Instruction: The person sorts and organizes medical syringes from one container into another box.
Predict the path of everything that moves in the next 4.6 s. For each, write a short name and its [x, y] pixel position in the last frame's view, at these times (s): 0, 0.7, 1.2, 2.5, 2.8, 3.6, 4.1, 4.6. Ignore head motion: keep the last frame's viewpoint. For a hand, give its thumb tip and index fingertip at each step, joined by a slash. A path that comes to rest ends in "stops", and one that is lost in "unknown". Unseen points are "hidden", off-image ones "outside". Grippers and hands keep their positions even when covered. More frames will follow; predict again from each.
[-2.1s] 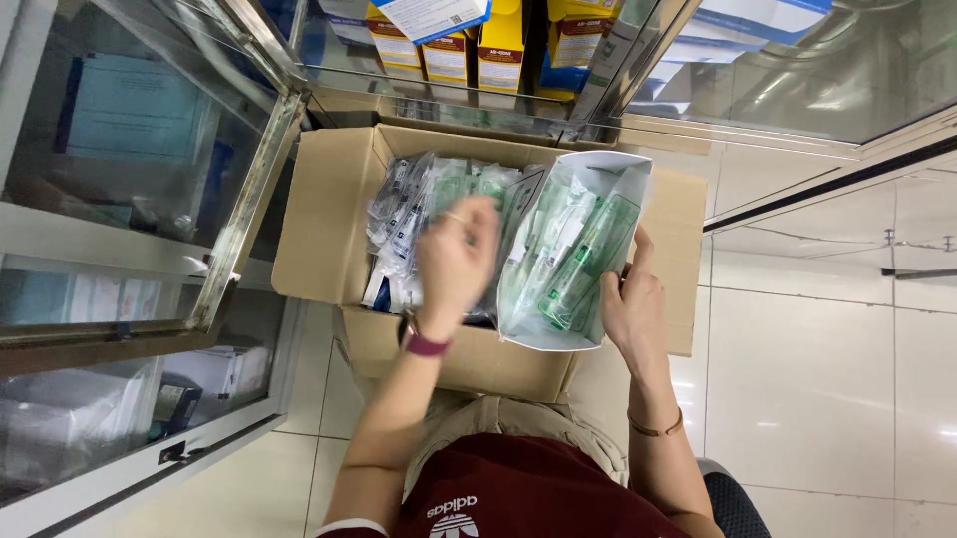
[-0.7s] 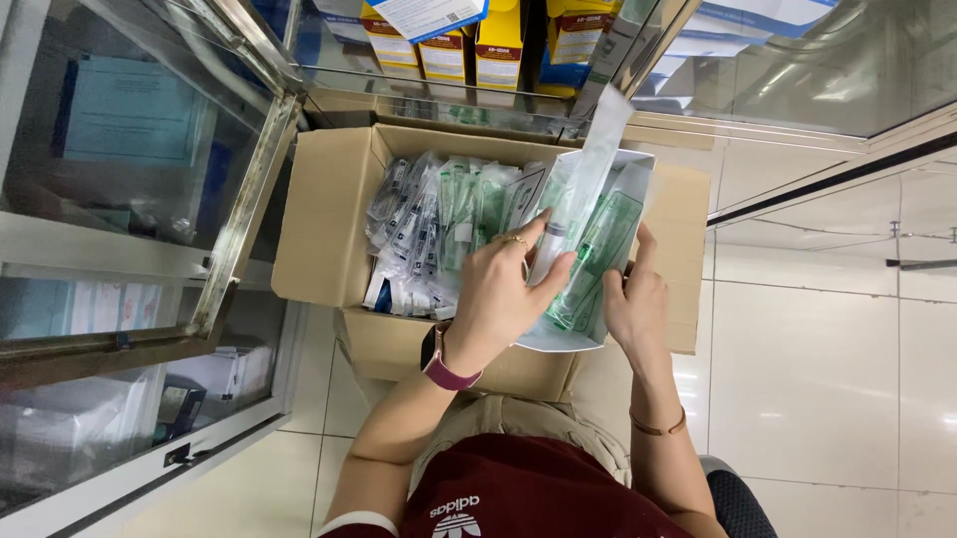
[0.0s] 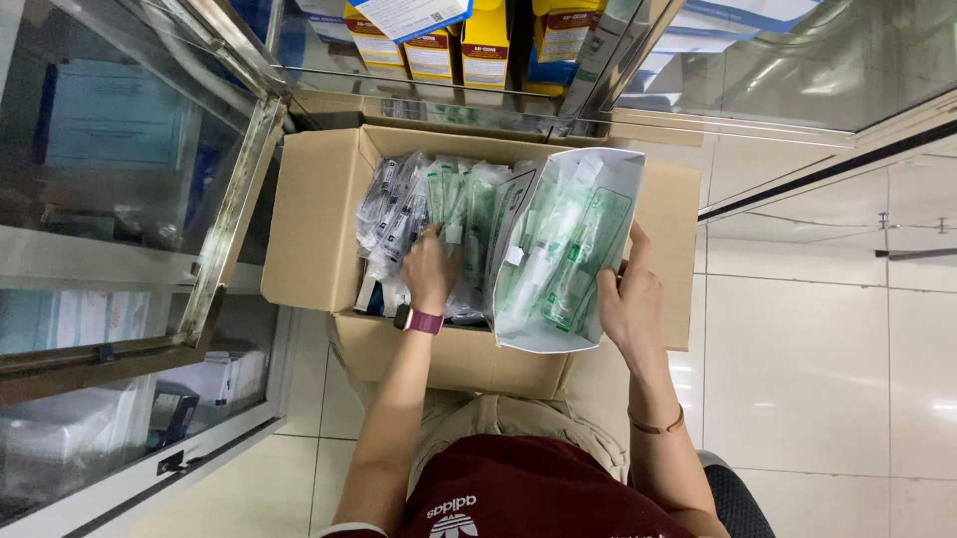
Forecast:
green syringe packet: [453, 209] [430, 170] [560, 233] hidden hidden hidden hidden hidden
green syringe packet: hidden hidden [439, 230] [563, 237] [569, 232] hidden hidden hidden
green syringe packet: hidden hidden hidden [442, 227] [442, 227] [438, 215] [432, 205] [561, 228]
left hand: [459, 247]/[434, 226] [433, 238]/[404, 207] [552, 295]/[549, 267] [530, 297]/[509, 258] [581, 323]/[571, 282] [430, 225]/[420, 211] [430, 230]/[427, 209] [531, 295]/[547, 256]

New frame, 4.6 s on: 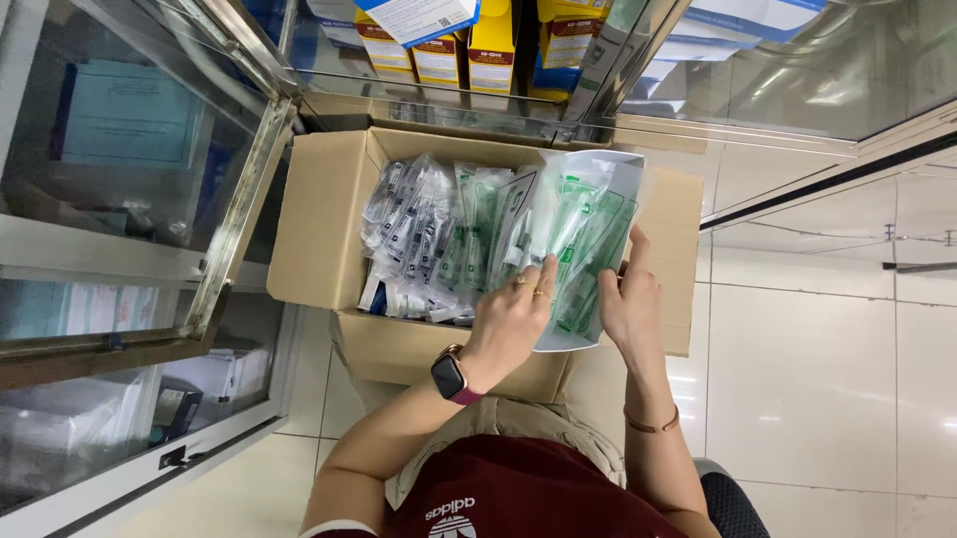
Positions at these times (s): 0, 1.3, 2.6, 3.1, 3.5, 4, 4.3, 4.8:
white and green MPV syringe box: [565, 250] [569, 248] [563, 248] [564, 250] [567, 249] [568, 251] [565, 249] [579, 235]
green syringe packet: [473, 235] [469, 185] [581, 256] [581, 256] [581, 256] hidden hidden hidden
bunch of green syringe packets: hidden hidden [472, 221] [444, 208] [522, 244] [549, 238] [568, 230] hidden
left hand: [535, 294]/[551, 255] [477, 235]/[444, 195] [478, 246]/[453, 227] [444, 236]/[435, 224] [501, 269]/[496, 211] [535, 267]/[533, 188] [580, 312]/[587, 249] [540, 268]/[541, 224]
right hand: [613, 273]/[634, 225] [613, 270]/[637, 224] [612, 272]/[631, 222] [613, 272]/[631, 223] [613, 271]/[635, 223] [613, 271]/[635, 225] [611, 271]/[631, 225] [633, 262]/[639, 219]

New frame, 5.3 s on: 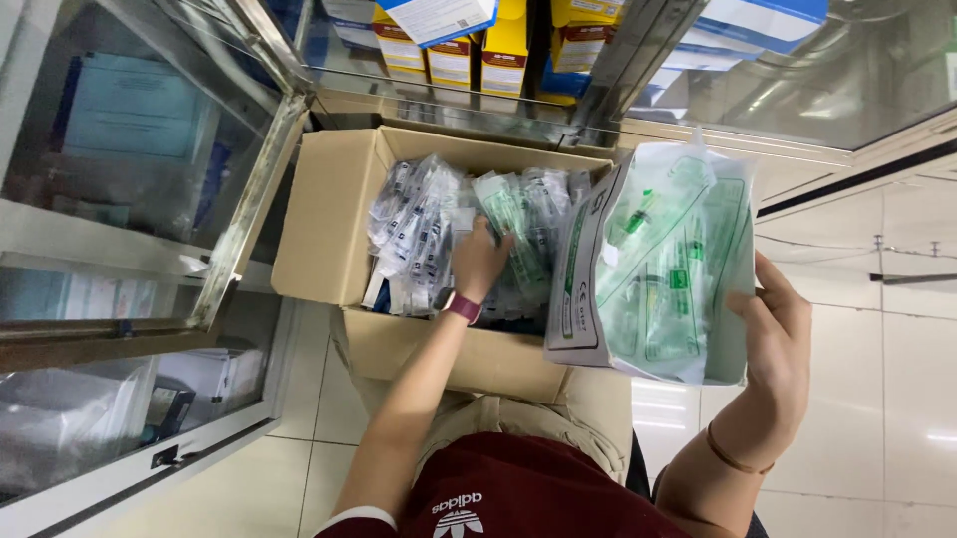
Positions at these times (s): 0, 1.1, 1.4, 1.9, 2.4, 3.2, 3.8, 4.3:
white and green MPV syringe box: [655, 265] [662, 271] [665, 273] [657, 272] [666, 273] [671, 277] [674, 271] [656, 282]
green syringe packet: [510, 232] [657, 225] [656, 257] [656, 257] [656, 257] [656, 257] hidden hidden
green syringe packet: hidden [531, 216] [531, 216] [510, 209] [592, 205] [699, 283] hidden hidden
left hand: [507, 232]/[492, 222] [651, 272]/[665, 223] [637, 245]/[630, 209] [532, 235]/[508, 197] [594, 211]/[579, 148] [616, 243]/[621, 195] [626, 233]/[615, 194] [637, 221]/[650, 146]
right hand: [735, 299]/[733, 246] [725, 306]/[735, 257] [729, 306]/[738, 256] [726, 308]/[735, 258] [728, 308]/[738, 256] [765, 286]/[732, 278] [708, 380]/[702, 309] [594, 411]/[693, 391]

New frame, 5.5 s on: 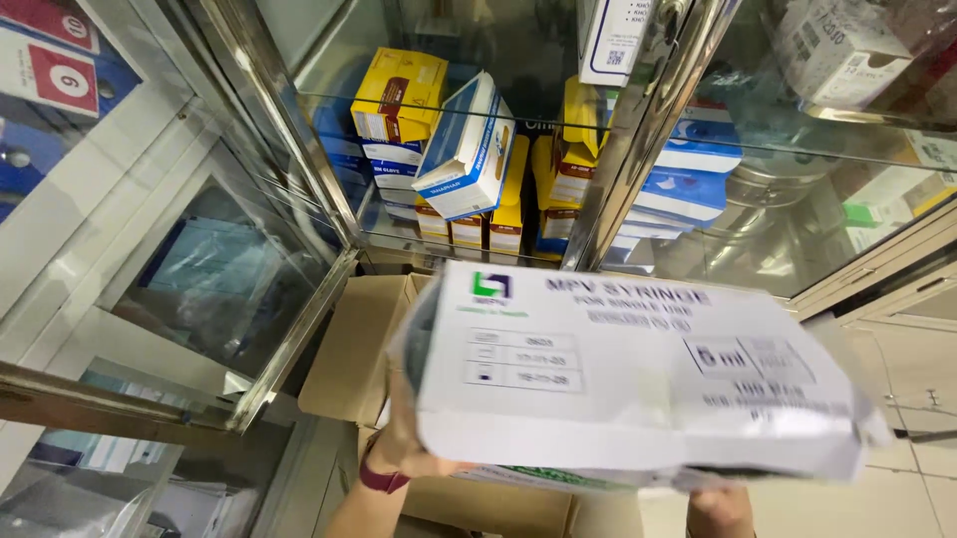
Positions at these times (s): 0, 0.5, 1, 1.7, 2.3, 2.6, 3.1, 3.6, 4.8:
white and green MPV syringe box: [628, 381] [273, 78] [255, 17] outside outside outside outside hidden hidden
white box with blue print: [616, 33] [616, 33] [616, 33] [616, 33] [616, 33] [616, 33] [471, 78] [378, 107] [503, 303]
left hand: [474, 451]/[438, 305] [337, 172]/[93, 153] [338, 102]/[135, 77] outside outside outside unknown
right hand: [693, 491]/[703, 461] [657, 413]/[723, 341] [633, 397]/[667, 347] [608, 393]/[627, 356] [597, 397]/[611, 362] [597, 392]/[608, 360] [612, 400]/[613, 379] [614, 400]/[613, 384] [533, 377]/[539, 357]

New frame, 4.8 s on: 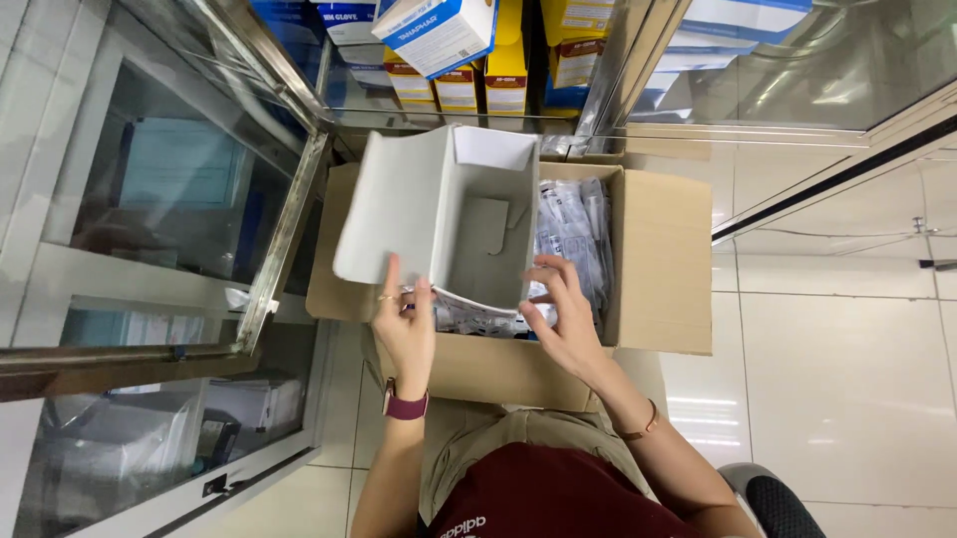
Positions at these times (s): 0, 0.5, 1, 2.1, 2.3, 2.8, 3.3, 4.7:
clear syringe packet: hidden [579, 239] [609, 210] [462, 244] [462, 244] [462, 244] hidden hidden
bunch of clear syringe packets: hidden hidden hidden [570, 226] [573, 230] [574, 229] [499, 236] [477, 236]
left hand: [425, 282]/[397, 255] [428, 295]/[406, 269] [503, 312]/[481, 279] [487, 315]/[490, 304] [467, 312]/[472, 310] [476, 315]/[487, 305] [465, 318]/[484, 301] [461, 316]/[481, 298]
right hand: [526, 303]/[531, 281] [552, 286]/[585, 258] [590, 222]/[598, 231] [554, 266]/[569, 238] [558, 264]/[574, 257] [586, 215]/[595, 227] [545, 205]/[552, 220] [571, 251]/[581, 256]

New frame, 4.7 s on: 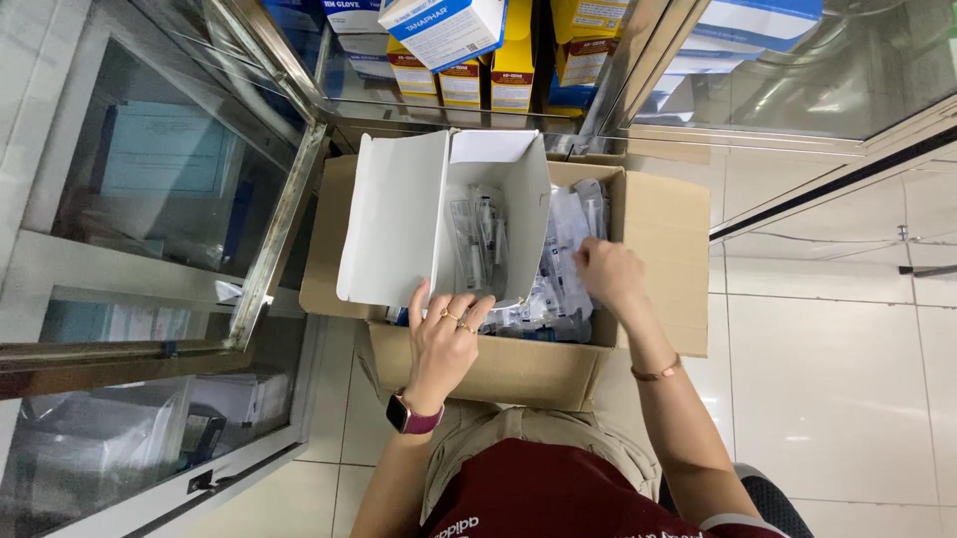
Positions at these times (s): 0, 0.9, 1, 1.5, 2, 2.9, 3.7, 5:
clear syringe packet: [573, 239] [546, 252] [519, 247] [486, 244] hidden hidden hidden hidden
clear syringe packet: hidden hidden hidden hidden [573, 257] [523, 256] [479, 242] hidden
right hand: [577, 253]/[586, 258] [595, 211]/[580, 223] [545, 200]/[537, 216] [569, 203]/[567, 221] [560, 300]/[593, 298] [559, 230]/[557, 245] [556, 262]/[582, 261] [565, 223]/[580, 235]

